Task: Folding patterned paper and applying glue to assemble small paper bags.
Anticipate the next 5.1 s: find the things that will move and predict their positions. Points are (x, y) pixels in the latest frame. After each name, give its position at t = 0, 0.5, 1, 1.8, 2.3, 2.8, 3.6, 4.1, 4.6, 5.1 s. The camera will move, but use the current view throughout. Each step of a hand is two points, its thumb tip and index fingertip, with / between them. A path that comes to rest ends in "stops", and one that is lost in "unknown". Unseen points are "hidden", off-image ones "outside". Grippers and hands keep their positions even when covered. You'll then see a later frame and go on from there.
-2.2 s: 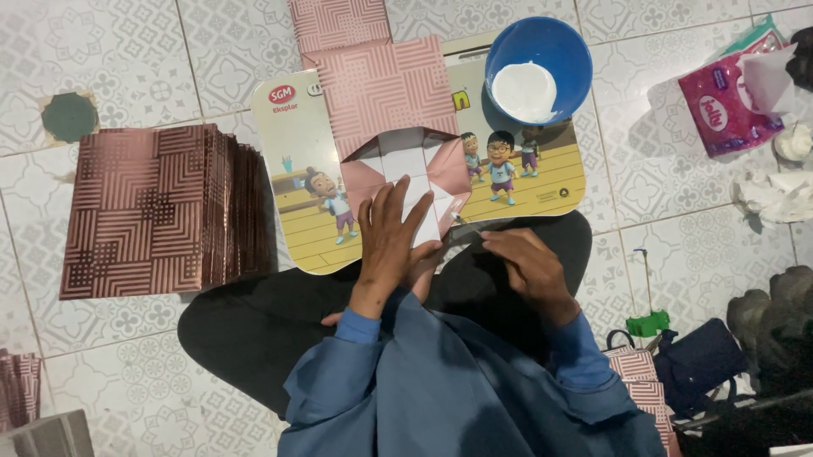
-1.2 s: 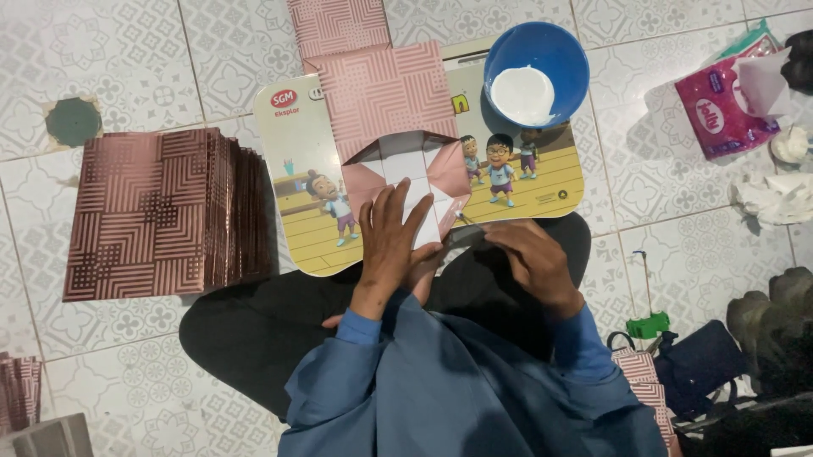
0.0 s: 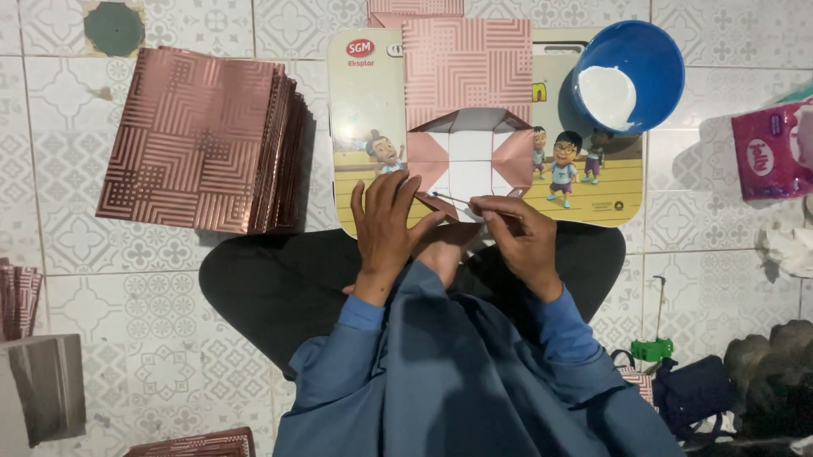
pink patterned paper bag: (469, 117) (468, 115) (470, 115) (470, 114) (471, 114) (471, 112) (471, 111) (470, 109) (465, 108) (480, 105)
thin wooden glue stick: (480, 209) (473, 219) (479, 220) (497, 231) (514, 240) (524, 230) (523, 228) (544, 229) (651, 198) (673, 112)
left hand: (447, 218)/(418, 180) (447, 223)/(419, 180) (444, 222)/(421, 180) (447, 222)/(422, 179) (444, 222)/(420, 179) (442, 222)/(420, 178) (442, 220)/(420, 178) (442, 221)/(419, 177) (440, 219)/(417, 177) (465, 187)/(432, 111)
right hand: (482, 210)/(479, 203) (480, 226)/(474, 221) (484, 226)/(478, 220) (507, 237)/(498, 232) (524, 247)/(516, 241) (534, 234)/(533, 222) (535, 226)/(535, 216) (557, 225)/(561, 214) (665, 183)/(667, 183) (663, 113)/(677, 99)

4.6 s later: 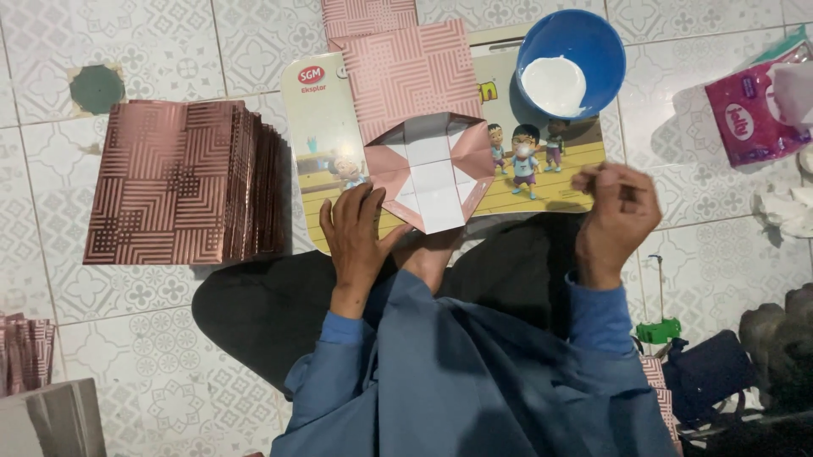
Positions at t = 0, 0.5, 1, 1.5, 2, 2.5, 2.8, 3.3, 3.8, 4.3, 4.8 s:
thin wooden glue stick: (594, 182) (600, 99) (588, 121) stops
left hand: (411, 228)/(383, 191) (424, 194)/(383, 129) (410, 201)/(403, 150) (416, 222)/(404, 158) (418, 186)/(419, 163) (427, 194)/(416, 162) (430, 197)/(414, 162) (425, 145)/(414, 111) (427, 141)/(403, 109) (439, 198)/(419, 161) (441, 190)/(413, 154)
right hand: (608, 166)/(611, 166) (598, 102)/(607, 87) (557, 183)/(578, 164) (462, 199)/(465, 131) (440, 184)/(444, 139) (450, 184)/(444, 150) (459, 178)/(464, 136) (432, 155)/(432, 117) (448, 141)/(443, 107) (445, 169)/(458, 128) (485, 143)/(488, 106)

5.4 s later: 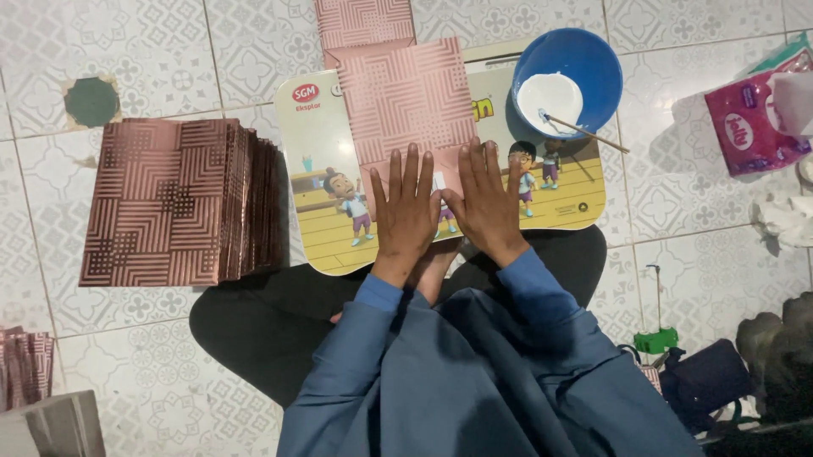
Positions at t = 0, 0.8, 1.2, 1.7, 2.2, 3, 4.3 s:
pink patterned paper bag: (410, 123) (401, 132) (402, 134) (401, 134) (402, 135) (404, 143) (400, 108)
left hand: (439, 191)/(429, 154) (436, 195)/(445, 163) (440, 198)/(447, 165) (442, 202)/(451, 170) (442, 204)/(452, 173) (387, 226)/(359, 191) (357, 188)/(336, 139)
right hand: (444, 190)/(463, 148) (448, 188)/(457, 155) (452, 189)/(451, 163) (455, 189)/(454, 168) (458, 178)/(462, 155) (468, 198)/(484, 158) (477, 147)/(476, 121)

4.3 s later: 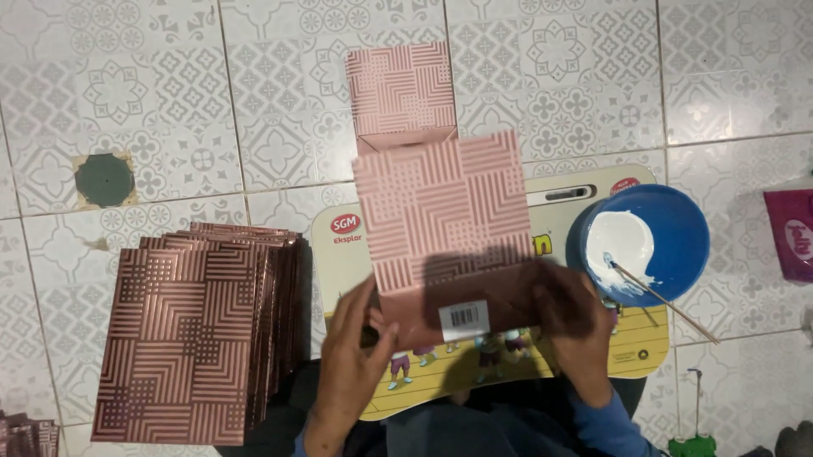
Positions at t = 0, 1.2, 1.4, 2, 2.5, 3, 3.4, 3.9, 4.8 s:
pink patterned paper bag: (450, 239) (394, 99) stops
thin wooden glue stick: (664, 301) (664, 301) (664, 301) (664, 301) (664, 301) (664, 301) (664, 301) (664, 301) (666, 273)
pink patterned paper bag: (178, 345) (178, 345) (178, 345) (189, 311) (282, 377) (489, 273) (468, 283) (472, 283) (470, 277)
left hand: (395, 331)/(372, 276) (338, 198)/(305, 153) (216, 337)/(160, 317) (149, 373)/(112, 369) (329, 456)/(331, 446) (448, 347)/(436, 325) (452, 355)/(447, 351) (436, 310)/(439, 286) (454, 320)/(448, 295)
right hand: (539, 296)/(541, 265) (431, 205)/(427, 186) (371, 335)/(359, 325) (259, 372)/(271, 317) (382, 438)/(351, 357) (526, 308)/(551, 270) (523, 346)/(517, 336) (516, 361)/(523, 347) (668, 281)/(675, 277)

